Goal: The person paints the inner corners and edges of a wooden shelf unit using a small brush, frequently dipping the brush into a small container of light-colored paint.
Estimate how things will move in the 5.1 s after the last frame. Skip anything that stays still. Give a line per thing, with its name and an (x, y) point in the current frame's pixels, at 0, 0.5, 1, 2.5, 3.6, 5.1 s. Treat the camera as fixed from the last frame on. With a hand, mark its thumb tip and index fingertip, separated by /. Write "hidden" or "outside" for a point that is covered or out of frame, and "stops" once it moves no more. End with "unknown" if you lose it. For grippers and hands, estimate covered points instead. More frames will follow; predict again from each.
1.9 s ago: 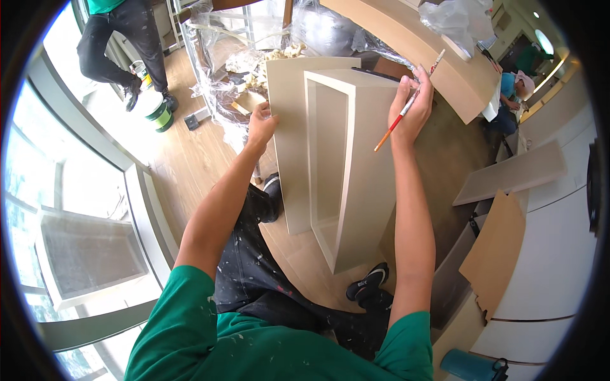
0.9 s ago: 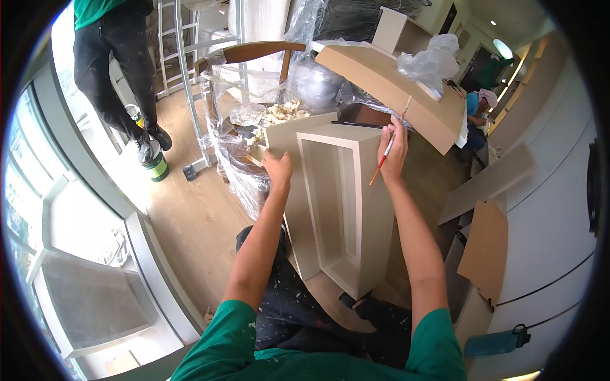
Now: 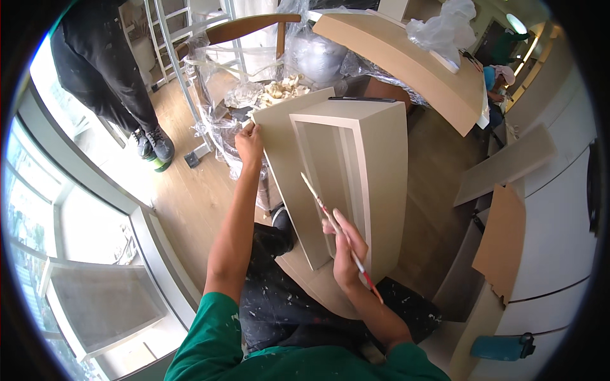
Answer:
thin red and white paintbrush: (341, 234) (327, 180) (332, 174) (330, 165) (334, 173) (338, 186)
right hand: (343, 234)/(336, 214) (319, 168)/(318, 157) (322, 164)/(322, 153) (321, 149)/(318, 146) (325, 159)/(321, 155) (329, 173)/(326, 170)

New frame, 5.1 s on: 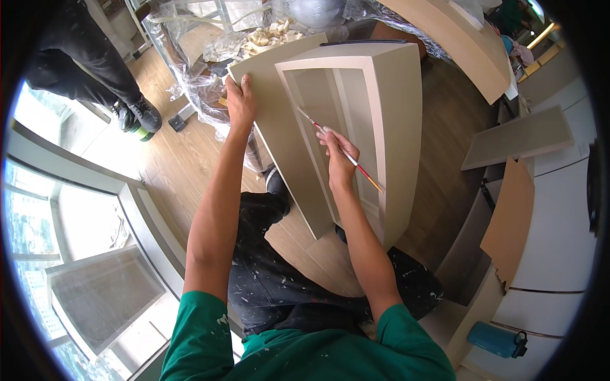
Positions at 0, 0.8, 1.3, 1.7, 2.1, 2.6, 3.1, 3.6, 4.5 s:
thin red and white paintbrush: (339, 148) (336, 146) (345, 158) (337, 152) (338, 156) (338, 154) (333, 132) (329, 125) (337, 157)
right hand: (328, 133)/(325, 128) (325, 131)/(322, 126) (339, 142)/(334, 137) (326, 135)/(322, 131) (332, 137)/(326, 135) (329, 135)/(323, 134) (325, 111)/(318, 110) (320, 104)/(314, 104) (329, 138)/(323, 138)

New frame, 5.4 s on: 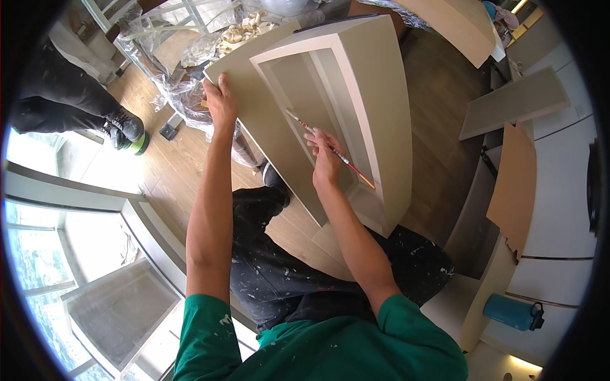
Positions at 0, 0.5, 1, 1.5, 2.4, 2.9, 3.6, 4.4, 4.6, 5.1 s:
thin red and white paintbrush: (330, 149) (354, 204) (384, 236) (391, 240) (406, 241) (416, 239) (420, 237) (450, 251) stops
left hand: (223, 75)/(217, 76) (223, 77)/(207, 73) (252, 83)/(226, 58) (267, 92)/(244, 66) (285, 118)/(268, 89) (303, 143)/(293, 133) (265, 73)/(273, 103) (278, 122)/(280, 120) (292, 107)/(274, 92) (306, 124)/(272, 100)
right hand: (318, 130)/(314, 131) (346, 191)/(341, 186) (382, 226)/(376, 220) (389, 231)/(384, 226) (408, 233)/(403, 224) (420, 235)/(415, 225) (426, 236)/(421, 226) (457, 256)/(453, 241) (461, 261)/(458, 246) (459, 258)/(454, 242)

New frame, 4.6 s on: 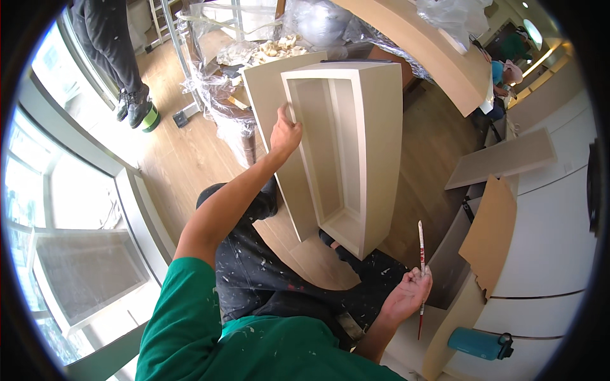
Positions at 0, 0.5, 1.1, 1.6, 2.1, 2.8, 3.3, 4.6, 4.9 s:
thin red and white paintbrush: (422, 275) (420, 272) (418, 245) (295, 97) (268, 90) (298, 106) (339, 215) (349, 220) (349, 221)
left hand: (299, 124)/(287, 108) (307, 142)/(283, 115) (319, 248)/(307, 236) (333, 254)/(335, 250) (353, 256)/(357, 253) (339, 248)/(345, 243) (318, 165)/(325, 169) (300, 144)/(285, 113) (301, 153)/(285, 123)
right hand: (429, 280)/(427, 267) (427, 276)/(423, 262) (425, 252)/(422, 239) (261, 95)/(261, 93) (247, 95)/(250, 94) (275, 97)/(275, 91) (331, 191)/(325, 182) (346, 205)/(342, 191) (347, 205)/(342, 191)

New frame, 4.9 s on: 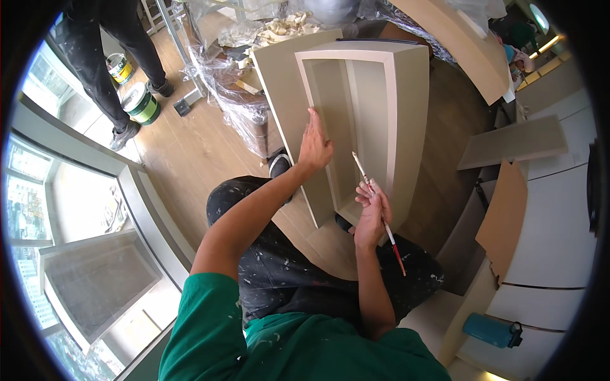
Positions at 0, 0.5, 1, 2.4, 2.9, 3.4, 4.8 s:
thin red and white paintbrush: (379, 211) (362, 177) (353, 158) (353, 168) (361, 179) (354, 167) (357, 188)
left hand: (325, 138)/(308, 107) (266, 69)/(251, 64) (269, 68)/(243, 60) stops
right hand: (377, 194)/(372, 180) (347, 152)/(346, 147) (337, 136)/(337, 131) (336, 146)/(336, 142) (347, 154)/(345, 151) (342, 141)/(337, 139) (344, 164)/(340, 163)

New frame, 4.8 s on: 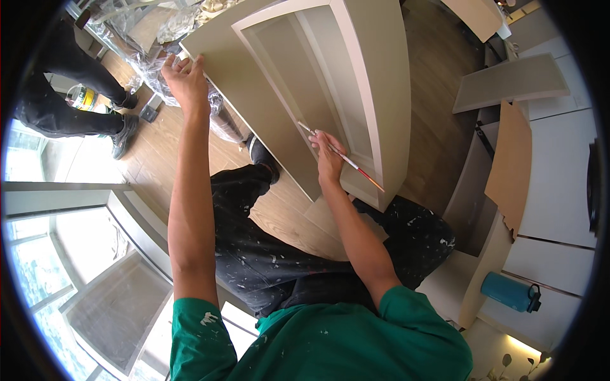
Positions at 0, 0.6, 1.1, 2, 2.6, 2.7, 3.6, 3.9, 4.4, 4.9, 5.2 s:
thin red and white paintbrush: (341, 155) (335, 141) (337, 130) (331, 124) (340, 150) (343, 157) (410, 233) (418, 239) (323, 124) (230, 71) (219, 66)
left hand: (203, 55)/(175, 56) (203, 55)/(176, 56) (203, 53)/(176, 55) (205, 54)/(177, 55) (202, 53)/(176, 54) (196, 55)/(168, 55) (301, 124)/(270, 91) (315, 142)/(289, 108) (350, 228)/(352, 210) (370, 210)/(373, 204) (370, 213)/(374, 206)
right hand: (321, 132)/(316, 132) (312, 114)/(308, 113) (313, 102)/(309, 101) (306, 99)/(301, 99) (319, 127)/(314, 127) (321, 134)/(317, 132) (401, 214)/(394, 207) (410, 222)/(404, 212) (276, 116)/(267, 102) (203, 72)/(204, 68) (200, 71)/(203, 71)

